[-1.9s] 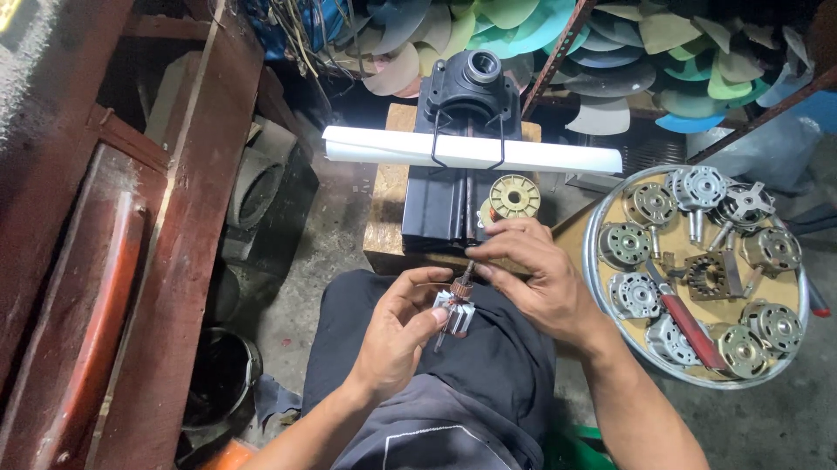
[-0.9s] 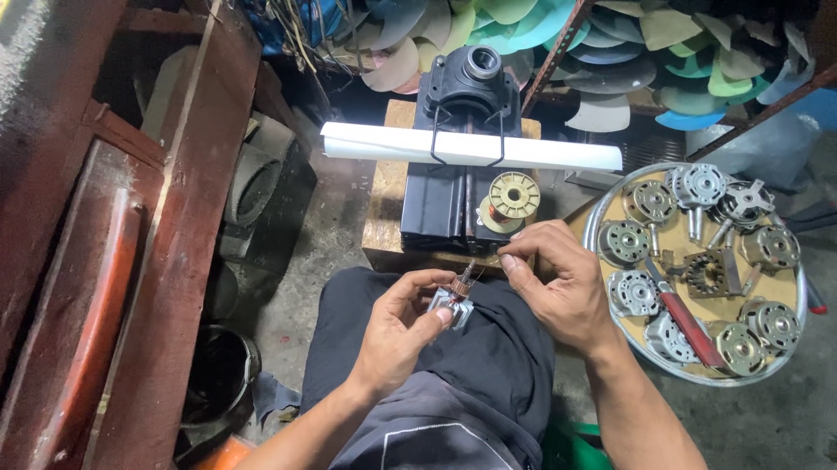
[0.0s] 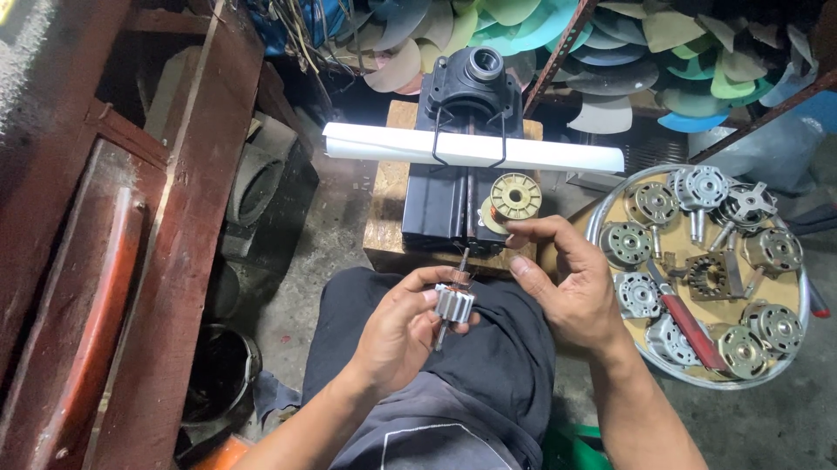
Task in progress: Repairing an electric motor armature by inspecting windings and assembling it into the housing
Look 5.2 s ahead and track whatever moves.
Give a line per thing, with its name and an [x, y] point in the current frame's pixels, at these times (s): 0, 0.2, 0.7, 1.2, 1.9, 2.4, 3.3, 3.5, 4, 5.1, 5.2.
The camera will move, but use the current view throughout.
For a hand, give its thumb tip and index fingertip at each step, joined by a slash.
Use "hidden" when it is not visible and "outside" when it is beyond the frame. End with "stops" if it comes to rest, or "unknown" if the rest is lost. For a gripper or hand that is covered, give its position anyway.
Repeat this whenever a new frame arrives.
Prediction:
left hand: [439, 294]/[456, 279] [432, 284]/[457, 274] [429, 278]/[459, 270] [431, 281]/[457, 272] [440, 285]/[455, 275] [442, 288]/[453, 276] [452, 301]/[457, 272] [452, 302]/[452, 272] [451, 303]/[453, 271] [459, 306]/[455, 268] [459, 308]/[452, 268]
right hand: [515, 261]/[511, 229] [508, 273]/[514, 240] [489, 282]/[476, 262] [494, 285]/[475, 268] [490, 284]/[473, 271] [489, 287]/[474, 273] stops

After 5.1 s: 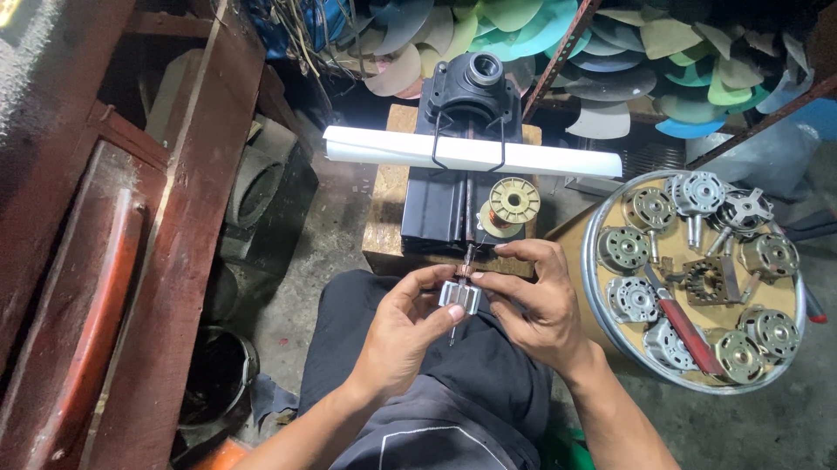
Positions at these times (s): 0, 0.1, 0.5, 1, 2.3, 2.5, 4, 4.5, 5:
left hand: [460, 309]/[456, 271] [460, 311]/[453, 272] [462, 313]/[453, 271] [464, 316]/[453, 270] stops
right hand: [495, 290]/[479, 277] [494, 290]/[479, 278] [491, 291]/[477, 278] [489, 295]/[475, 279] [489, 295]/[475, 281] [488, 295]/[473, 283] [489, 295]/[470, 279] [488, 296]/[469, 281] [495, 285]/[504, 256]

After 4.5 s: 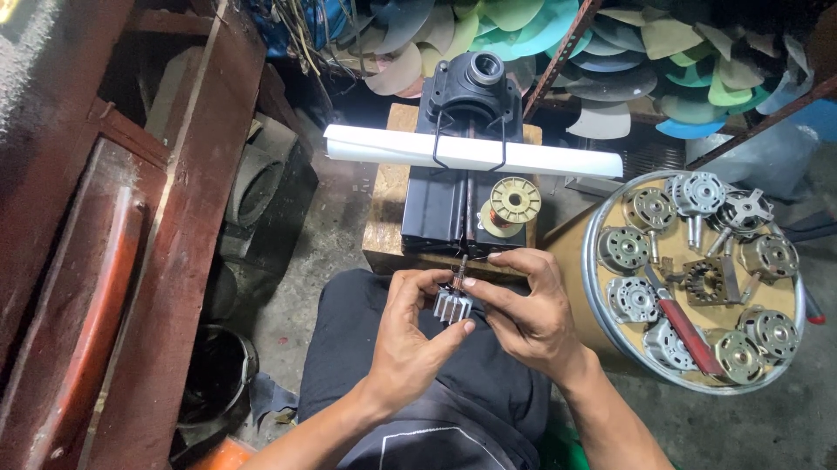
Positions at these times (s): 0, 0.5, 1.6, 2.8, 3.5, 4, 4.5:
left hand: [470, 323]/[452, 273] [465, 322]/[449, 276] [474, 329]/[462, 282] [474, 334]/[466, 287] [474, 325]/[459, 281] [473, 328]/[458, 281] [439, 296]/[448, 278]
right hand: [489, 296]/[470, 282] [497, 286]/[506, 257] [493, 256]/[492, 246] [491, 250]/[493, 246] [486, 276]/[486, 267] [492, 252]/[495, 225] [486, 294]/[492, 260]

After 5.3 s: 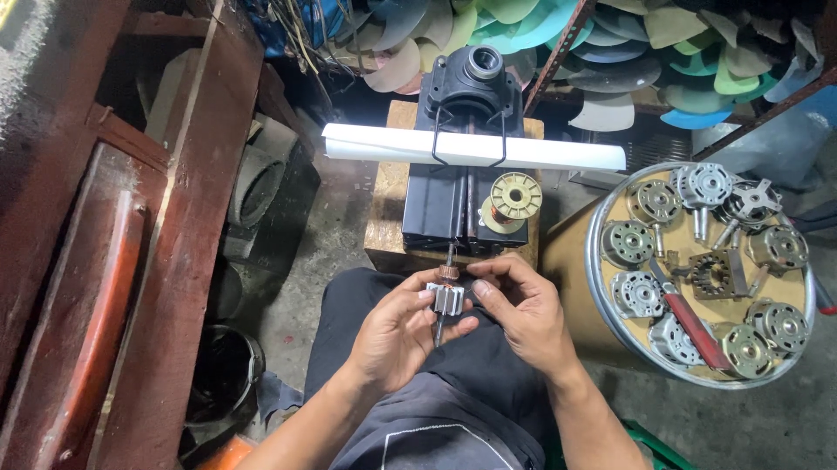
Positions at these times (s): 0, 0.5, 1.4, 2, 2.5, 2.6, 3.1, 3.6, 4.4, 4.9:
left hand: [432, 294]/[451, 277] [434, 295]/[454, 280] [419, 295]/[442, 274] [427, 294]/[448, 272] [429, 286]/[442, 264] [430, 287]/[443, 264] [444, 302]/[446, 269] [459, 321]/[445, 272] stops
right hand: [478, 286]/[472, 271] [488, 269]/[483, 265] [497, 276]/[492, 255] [470, 286]/[462, 277] [486, 286]/[478, 280] [486, 288]/[473, 279] [469, 299]/[459, 280] [478, 306]/[459, 287] [486, 303]/[464, 291] [484, 310]/[463, 295]

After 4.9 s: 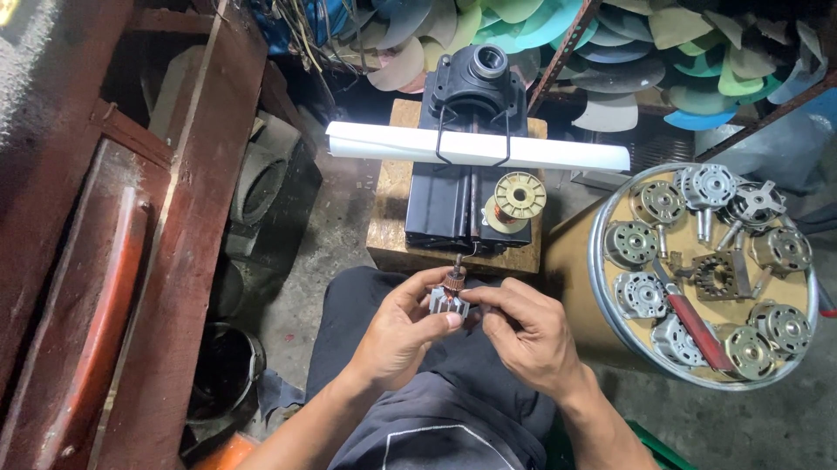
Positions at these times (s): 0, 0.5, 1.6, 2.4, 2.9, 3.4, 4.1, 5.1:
left hand: [457, 319]/[456, 275] [459, 322]/[451, 274] [452, 316]/[457, 281] [441, 316]/[452, 280] [436, 311]/[455, 278] [435, 311]/[455, 279] [435, 311]/[452, 278] [435, 288]/[448, 265]
right hand: [486, 309]/[466, 295] [486, 306]/[468, 293] [488, 306]/[493, 253] [488, 312]/[488, 305] [485, 318]/[488, 313] [485, 322]/[485, 315] [486, 322]/[485, 315] [480, 319]/[471, 301]

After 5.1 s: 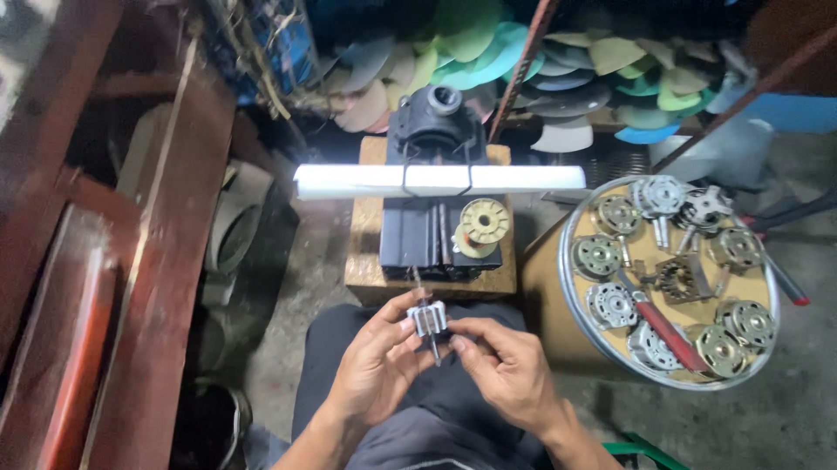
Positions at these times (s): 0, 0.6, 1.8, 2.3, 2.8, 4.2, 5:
small motor armature with copper commutator: [428, 317] [431, 306] [426, 300] [427, 300] [418, 299] [429, 321] [434, 329]
left hand: [412, 320]/[425, 295] [417, 310]/[425, 287] [413, 304]/[423, 283] [418, 312]/[420, 285] [405, 306]/[412, 278] [434, 331]/[424, 294] [429, 347]/[427, 303]
right hand: [459, 345]/[449, 329] [455, 359]/[447, 348] [471, 325]/[448, 306] [466, 329]/[435, 308] [450, 358]/[443, 357] [441, 310]/[439, 299] [452, 313]/[461, 315]

